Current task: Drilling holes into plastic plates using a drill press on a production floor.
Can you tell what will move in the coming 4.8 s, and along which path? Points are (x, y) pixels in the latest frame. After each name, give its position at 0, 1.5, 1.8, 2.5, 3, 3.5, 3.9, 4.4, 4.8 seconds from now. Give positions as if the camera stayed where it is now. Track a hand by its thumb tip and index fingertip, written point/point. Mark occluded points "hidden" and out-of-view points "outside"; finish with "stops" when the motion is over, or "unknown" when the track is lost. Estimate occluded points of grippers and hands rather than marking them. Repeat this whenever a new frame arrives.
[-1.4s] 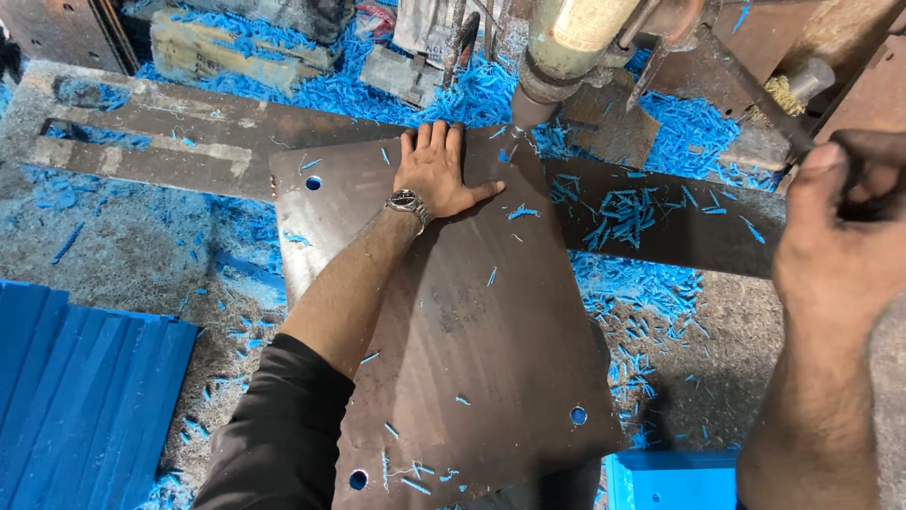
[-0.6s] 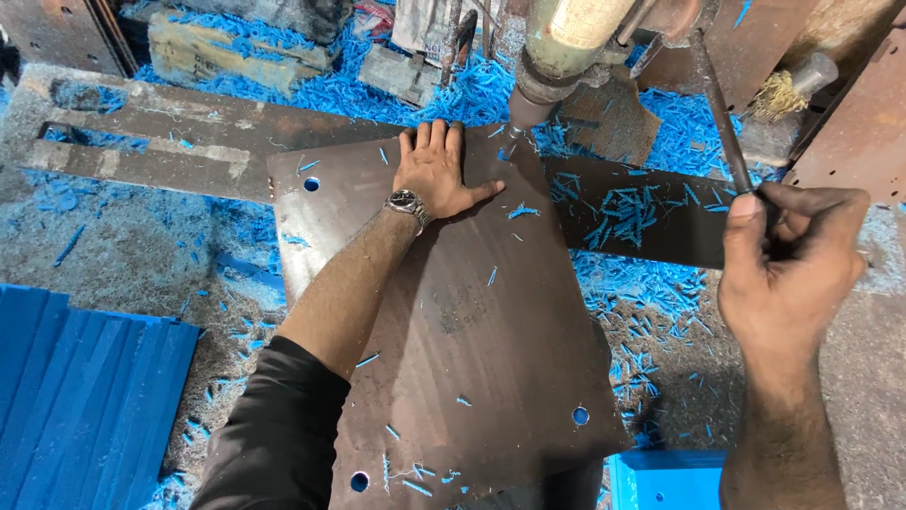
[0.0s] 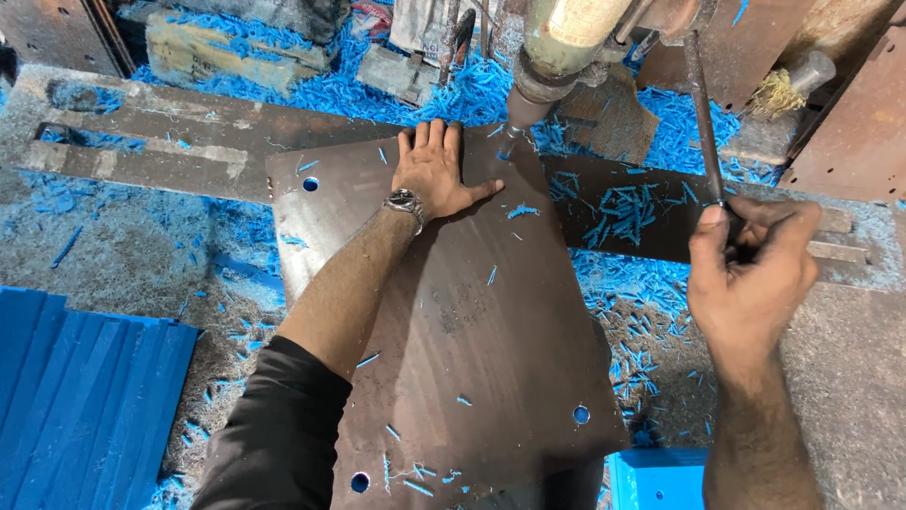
drill press feed lever: (705, 127) (689, 134) (686, 135) (682, 133) (673, 132) (664, 131) (661, 130) (653, 134) (649, 130)
right hand: (713, 211)/(748, 213) (686, 219)/(714, 228) (681, 220)/(702, 228) (666, 221)/(692, 224) (658, 221)/(676, 205) (642, 218)/(663, 209) (632, 217)/(654, 210) (623, 215)/(646, 207) (616, 211)/(638, 203)

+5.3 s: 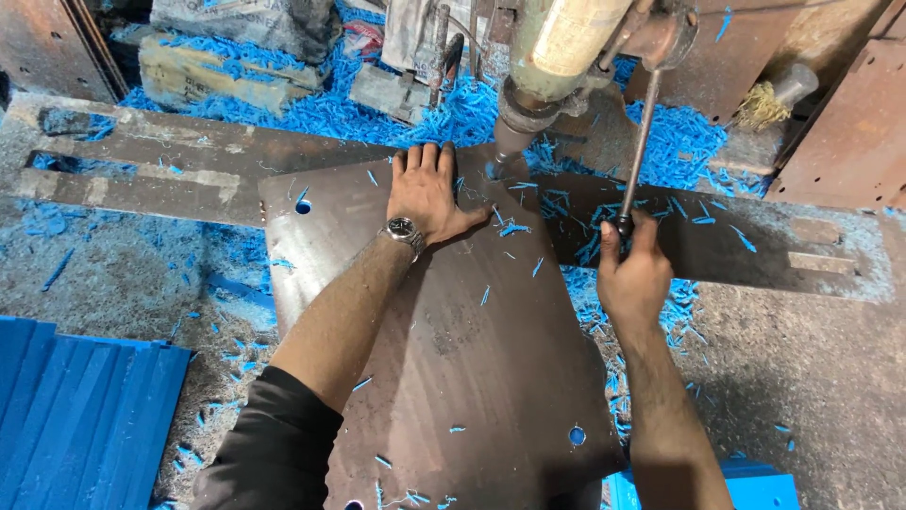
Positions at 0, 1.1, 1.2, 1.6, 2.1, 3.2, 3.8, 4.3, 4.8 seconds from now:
drill press feed lever: (640, 147) (632, 134) (634, 132) (627, 127) (629, 122) (628, 113) (627, 103) (628, 100) (634, 92)
right hand: (607, 224)/(630, 215) (592, 204)/(614, 195) (591, 201)/(615, 192) (587, 188)/(611, 185) (583, 181)/(609, 179) (584, 157)/(620, 145) (585, 137)/(623, 125) (595, 128)/(627, 110) (598, 123)/(633, 104)

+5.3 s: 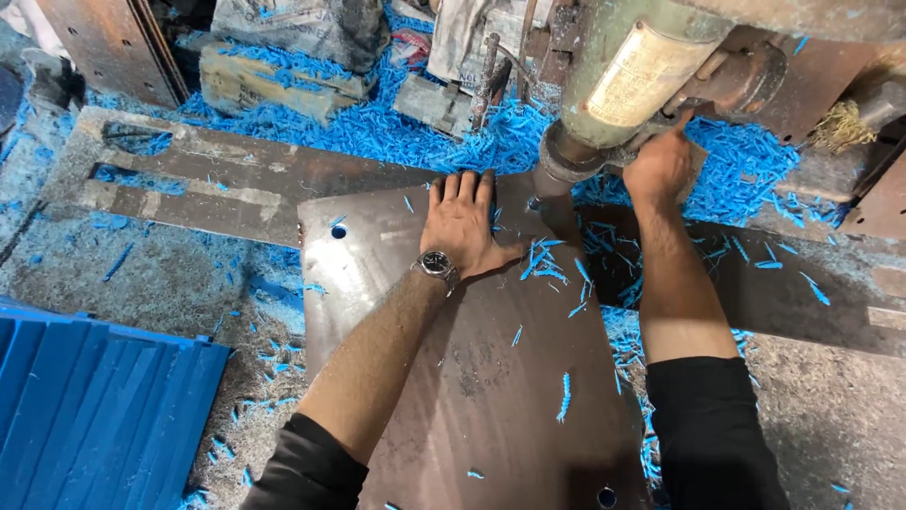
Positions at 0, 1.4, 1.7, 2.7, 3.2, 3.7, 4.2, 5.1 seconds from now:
brown template plate with four corner holes: (466, 375) (459, 375) (460, 375) (465, 376) (454, 377) (463, 385) (483, 480) (513, 434)
drill press feed lever: (682, 111) hidden hidden (753, 230) stops
left hand: (520, 247)/(487, 175) (516, 256)/(480, 174) (518, 260)/(479, 177) (523, 245)/(472, 177) (508, 228)/(453, 178) (436, 210)/(386, 205) (343, 401)/(287, 395) (292, 366)/(273, 355)
right hand: (637, 147)/(675, 123) (675, 89)/(676, 72) (655, 95)/(668, 84) (811, 196)/(837, 148) outside (647, 505)/(623, 467) (692, 469)/(681, 426) (733, 502)/(729, 485)

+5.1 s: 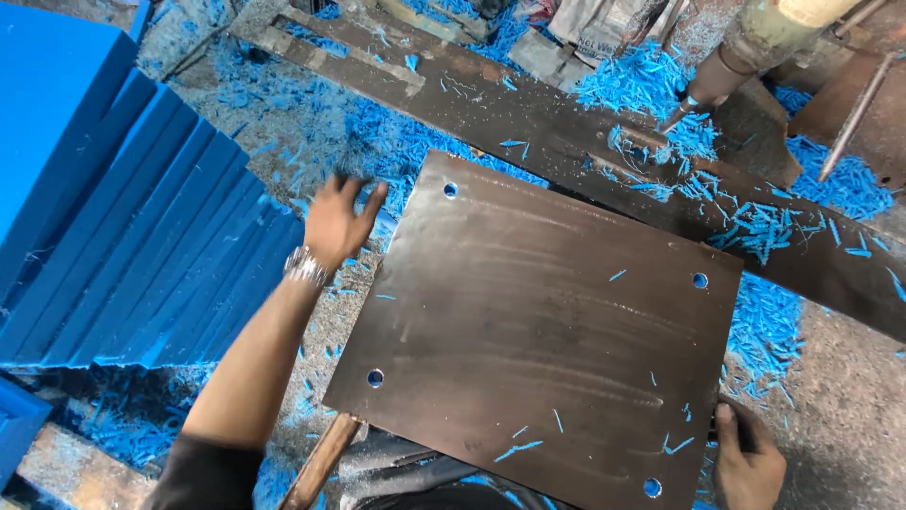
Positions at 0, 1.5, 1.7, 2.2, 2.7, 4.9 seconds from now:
brown template plate with four corner holes: (535, 333) (539, 345) (542, 333) (549, 333) (515, 320) (516, 332)
left hand: (384, 193)/(364, 192) (336, 373)/(335, 347) (340, 449)/(320, 374) (343, 443)/(331, 389) (340, 423)/(324, 372) (375, 300)/(358, 293)
right hand: (725, 413)/(724, 404) (727, 404)/(739, 403) (741, 412)/(752, 412) (748, 413)/(754, 412) (704, 403)/(719, 405) unknown

